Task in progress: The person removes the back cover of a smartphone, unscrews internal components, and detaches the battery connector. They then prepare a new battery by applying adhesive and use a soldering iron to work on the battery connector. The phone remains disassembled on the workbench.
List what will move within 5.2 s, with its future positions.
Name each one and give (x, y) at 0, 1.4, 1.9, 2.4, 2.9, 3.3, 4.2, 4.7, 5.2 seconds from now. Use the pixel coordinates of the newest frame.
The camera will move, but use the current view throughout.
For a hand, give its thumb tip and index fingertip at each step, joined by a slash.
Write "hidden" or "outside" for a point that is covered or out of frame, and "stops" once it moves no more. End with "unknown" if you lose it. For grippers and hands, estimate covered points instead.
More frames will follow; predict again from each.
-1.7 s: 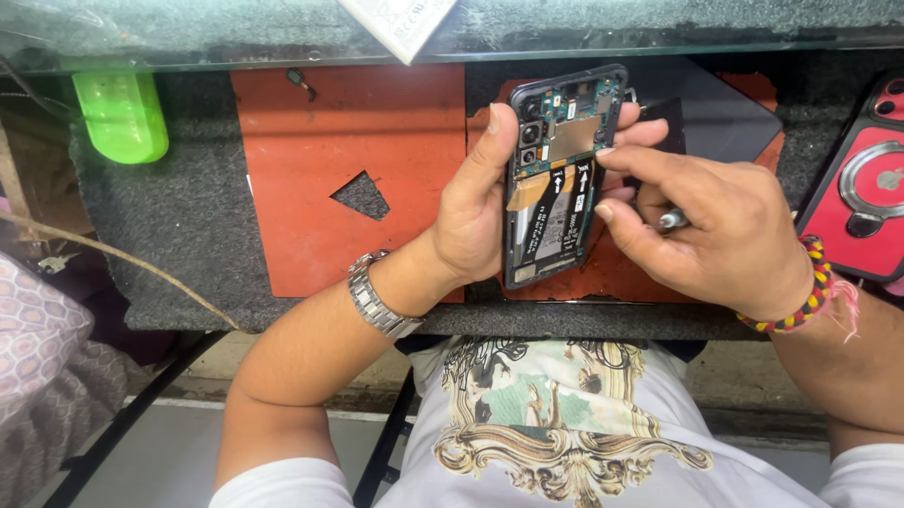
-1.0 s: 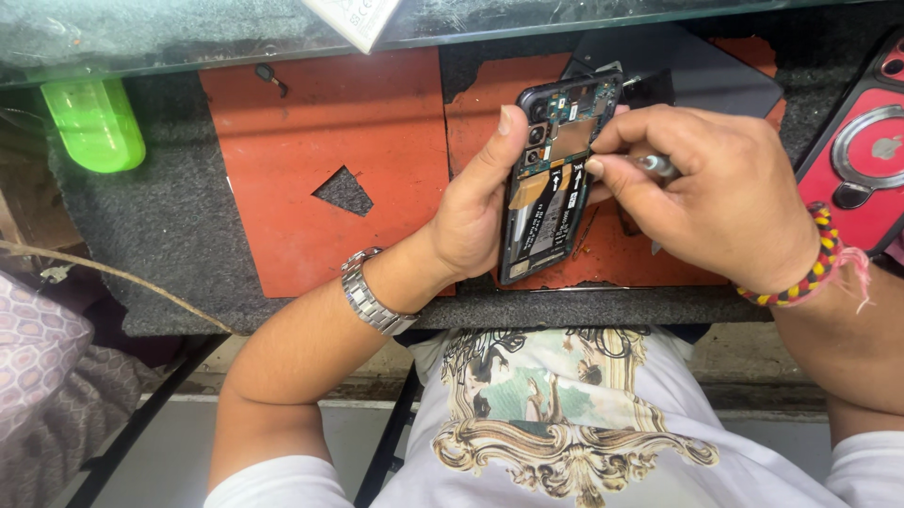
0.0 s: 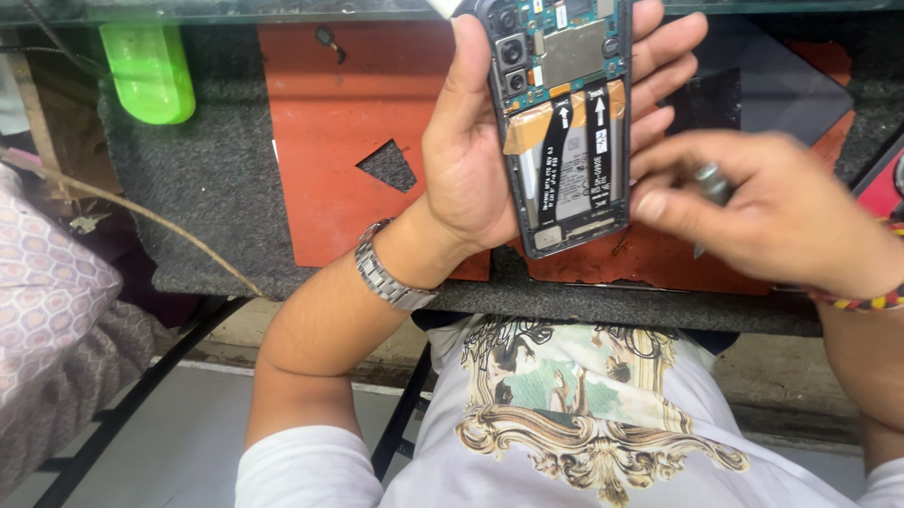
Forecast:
opened smartphone: (561, 113) (567, 121) (595, 130) (556, 106) (553, 102) (528, 103) (560, 111) (573, 115) (613, 135)
precision screwdriver: (710, 181) (625, 238) (619, 239) (727, 235) (690, 207) (776, 148) (651, 203) (852, 217) (885, 160)
black loudspeaker module: (576, 230) (582, 210) (597, 236) (624, 252) (647, 216) (679, 160) (714, 122) stops
thin blue circuit strip: hidden hidden hidden hidden hidden hidden hidden (674, 256) (731, 239)
grey phone battery: (568, 158) (572, 158) (589, 166) (561, 141) (558, 139) (536, 132) (559, 143) (571, 150) (597, 180)
strip of brown tape: (534, 127) (547, 134) (574, 143) (526, 108) (519, 105) (491, 91) (520, 102) (539, 111) (573, 141)
left hand: (448, 12)/(649, 0) (469, 74)/(614, 57) (520, 93)/(634, 79) (433, 36)/(630, 19) (427, 16)/(648, 5) (399, 24)/(614, 8) (439, 19)/(642, 16) (456, 31)/(646, 43) (518, 53)/(662, 80)
right hand: (637, 207)/(625, 187) (587, 232)/(604, 192) (604, 243)/(621, 223) (650, 274)/(667, 241) (678, 233)/(669, 219) (728, 171)/(729, 149) (656, 201)/(648, 179) (753, 258)/(737, 245) (796, 183)/(798, 135)

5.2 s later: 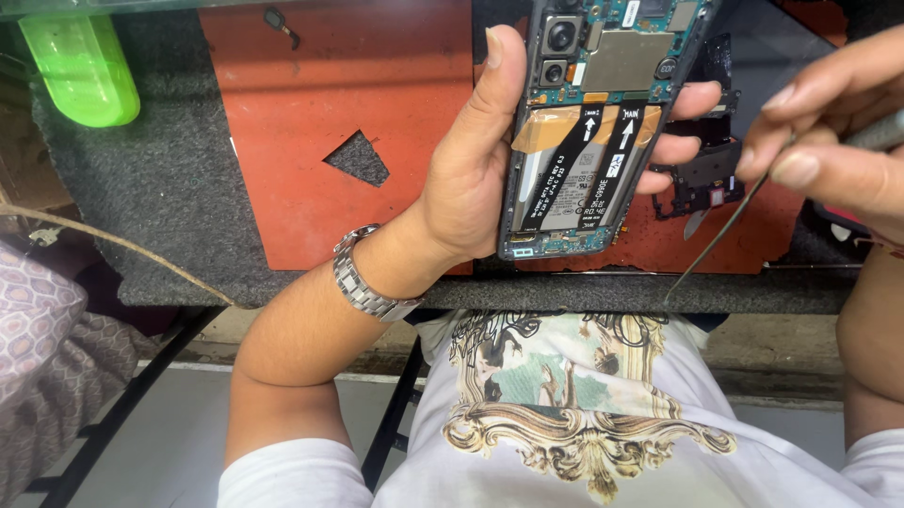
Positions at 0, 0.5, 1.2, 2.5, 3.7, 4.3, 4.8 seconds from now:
opened smartphone: (593, 120) (594, 121) (578, 106) (531, 173) (543, 167) stops
precision screwdriver: (879, 133) (872, 113) (789, 65) (730, 171) (746, 154) (706, 148) (747, 135)
thin blue circuit strip: (720, 234) (717, 215) (702, 128) stops
small flex cable with orange end: (618, 221) (618, 221) (618, 221) hidden (621, 144) (638, 123) (681, 119)
grey phone battery: (578, 169) (578, 170) (568, 152) (505, 197) hidden hidden hidden
strip of brown tape: (551, 128) (551, 129) (536, 106) hidden hidden hidden hidden
left hand: (485, 34)/(644, 56) (485, 34)/(642, 63) (468, 16)/(642, 35) (560, 106)/(524, 134) (599, 150)/(606, 117) (609, 153)/(614, 65) (623, 172)/(621, 120)
right hand: (786, 160)/(788, 109) (760, 126)/(749, 100) (723, 86)/(747, 51) (686, 190)/(687, 163) (647, 171)/(649, 153) (625, 173)/(616, 161) (674, 134)/(660, 128)

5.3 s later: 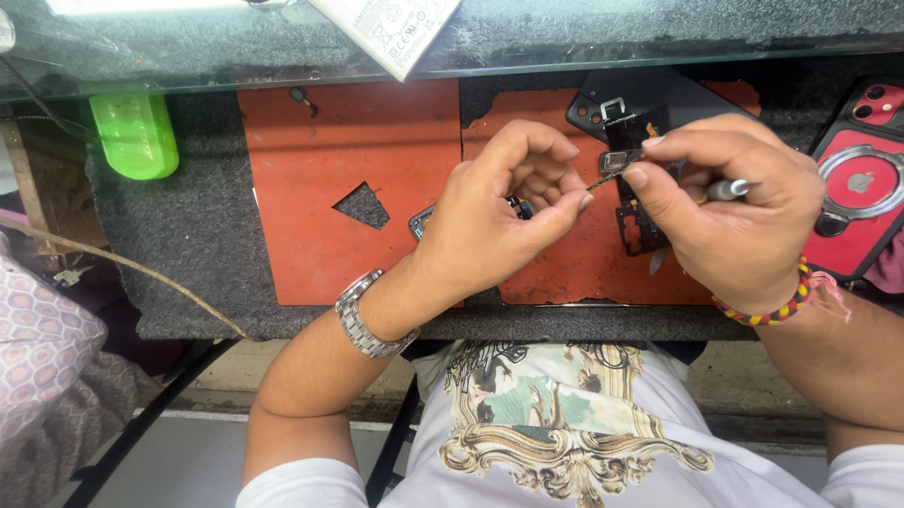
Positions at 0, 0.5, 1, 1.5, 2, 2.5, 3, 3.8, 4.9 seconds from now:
opened smartphone: (517, 209) (517, 209) (517, 209) (517, 209) (497, 204) (489, 201) stops
precision screwdriver: (727, 189) (735, 166) (851, 73) (711, 187) (627, 255) (593, 291) (598, 292) (591, 265) (585, 271)
small flex cable with orange end: (612, 175) (606, 175) (683, 66) hidden hidden hidden hidden hidden hidden
left hand: (577, 199)/(565, 156) (575, 198)/(562, 156) (572, 172)/(566, 114) (525, 187)/(529, 127) (481, 272)/(457, 204) (482, 270)/(449, 198) (481, 270)/(449, 199) (480, 271)/(447, 199) (480, 278)/(449, 197)
right hand: (636, 169)/(663, 146) (640, 161)/(649, 145) (723, 73)/(735, 51) (775, 75)/(790, 4) (579, 273)/(549, 222) (551, 300)/(539, 222) (555, 295)/(540, 225) (545, 270)/(531, 201) (531, 275)/(522, 234)

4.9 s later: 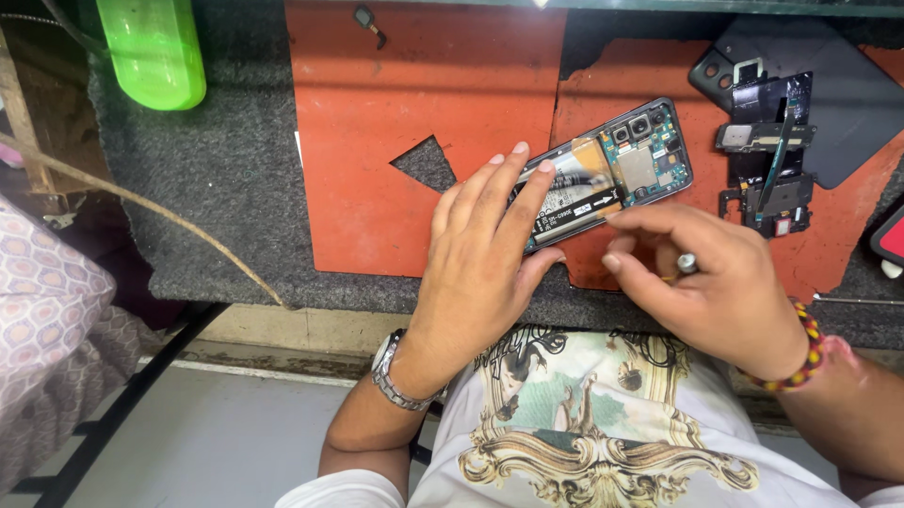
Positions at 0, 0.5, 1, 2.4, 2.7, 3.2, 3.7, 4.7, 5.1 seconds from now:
opened smartphone: (593, 176) (592, 177) (596, 179) (598, 180) (594, 178) (595, 177) (608, 157) stops
precision screwdriver: (686, 264) (682, 262) (756, 242) (730, 206) (712, 224) (716, 223) (851, 277) (729, 286) (729, 286)
grey phone battery: (568, 190) (572, 190) (572, 191) (571, 193) (565, 195) (566, 189) (599, 171) (740, 149) (726, 148)
strip of brown tape: (590, 159) (592, 157) (593, 159) (593, 163) (590, 168) (591, 171) (613, 159) (761, 112) (752, 118)
left hand: (555, 259)/(543, 165) (555, 258)/(539, 160) (556, 259)/(544, 163) (556, 256)/(541, 158) (556, 258)/(538, 155) (558, 234)/(572, 180) (586, 196)/(596, 167) (741, 145)/(734, 72) (764, 217)/(728, 35)
right hand: (616, 262)/(613, 215) (693, 294)/(669, 239) (719, 258)/(696, 228) (727, 190)/(686, 191) (706, 211)/(666, 203) (700, 210)/(659, 200) (796, 264)/(789, 235) (831, 159)/(820, 130) (797, 166)/(820, 156)

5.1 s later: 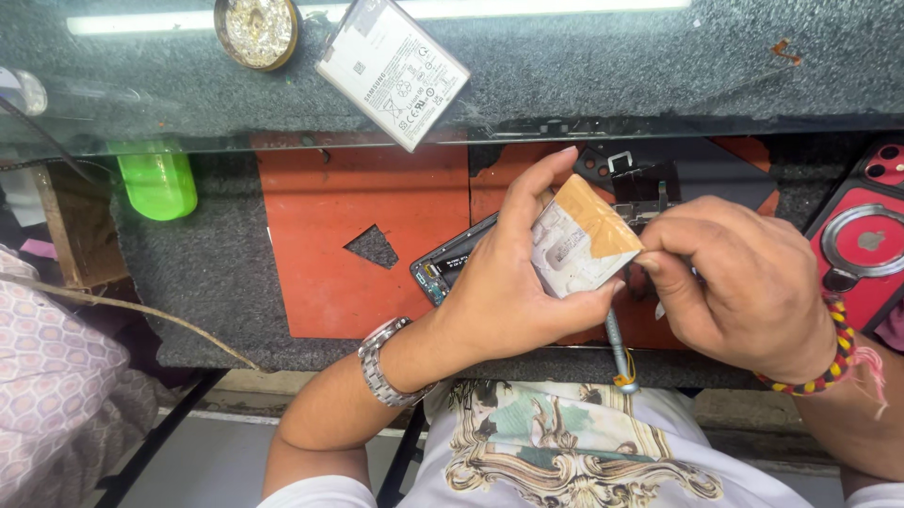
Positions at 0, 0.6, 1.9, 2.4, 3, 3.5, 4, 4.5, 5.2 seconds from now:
grey phone battery: (582, 240) (598, 271) (556, 278) (576, 284) (581, 290) (572, 271) (576, 270) (587, 291) (594, 334)
strip of brown tape: (597, 216) (619, 246) (590, 236) (607, 241) (616, 252) (596, 220) (601, 227) (615, 240) (630, 286)
left hand: (617, 295)/(566, 156) (610, 316)/(629, 232) (535, 268)/(609, 309) (573, 276)/(620, 209) (610, 326)/(592, 191) (576, 294)/(604, 197) (584, 304)/(603, 187) (577, 307)/(637, 234) (576, 382)/(595, 212)
right hand: (640, 251)/(654, 244) (630, 282)/(646, 226) (626, 282)/(633, 248) (623, 278)/(636, 232) (616, 256)/(635, 240) (642, 229)/(639, 216) (625, 246)/(641, 225) (666, 248)/(642, 234) (654, 257)/(633, 267)

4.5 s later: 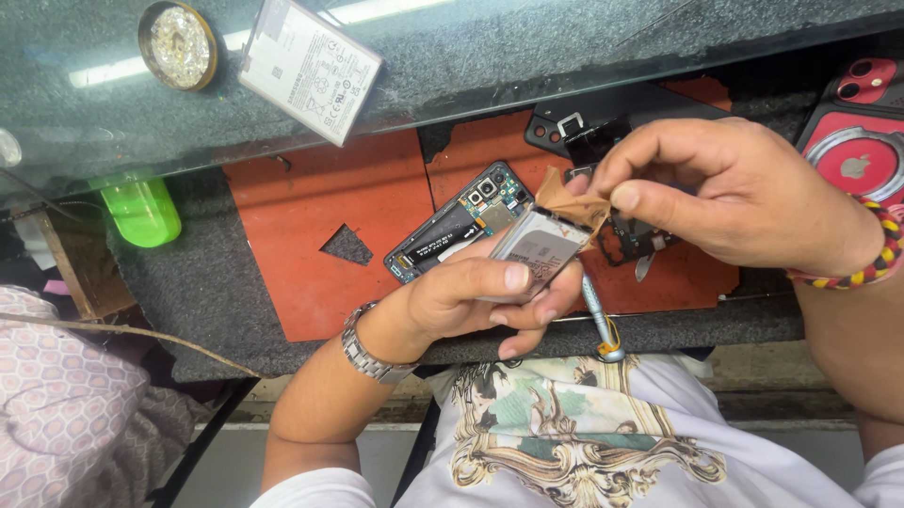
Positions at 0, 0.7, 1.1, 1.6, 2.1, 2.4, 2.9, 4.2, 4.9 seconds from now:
grey phone battery: (538, 255) (564, 300) (559, 296) (521, 277) (541, 284) (556, 293) (561, 288) (544, 295) (555, 279)
strip of brown tape: (572, 200) (594, 246) (622, 205) (533, 237) (455, 264) (413, 279) stops
left hand: (518, 271)/(592, 190) (552, 351)/(551, 175) (538, 350)/(549, 170) (495, 310)/(592, 211) (524, 320)/(601, 215) (555, 334)/(617, 235) (554, 330)/(613, 222) (534, 305)/(613, 276) (548, 303)/(587, 215)
right hand: (622, 201)/(598, 190) (611, 212)/(594, 226) (730, 129)/(690, 155) (652, 244)/(650, 243) (645, 262)/(620, 251) (599, 286)/(595, 253) (610, 275)/(596, 250) (615, 298)/(593, 273) (609, 258)/(593, 250)

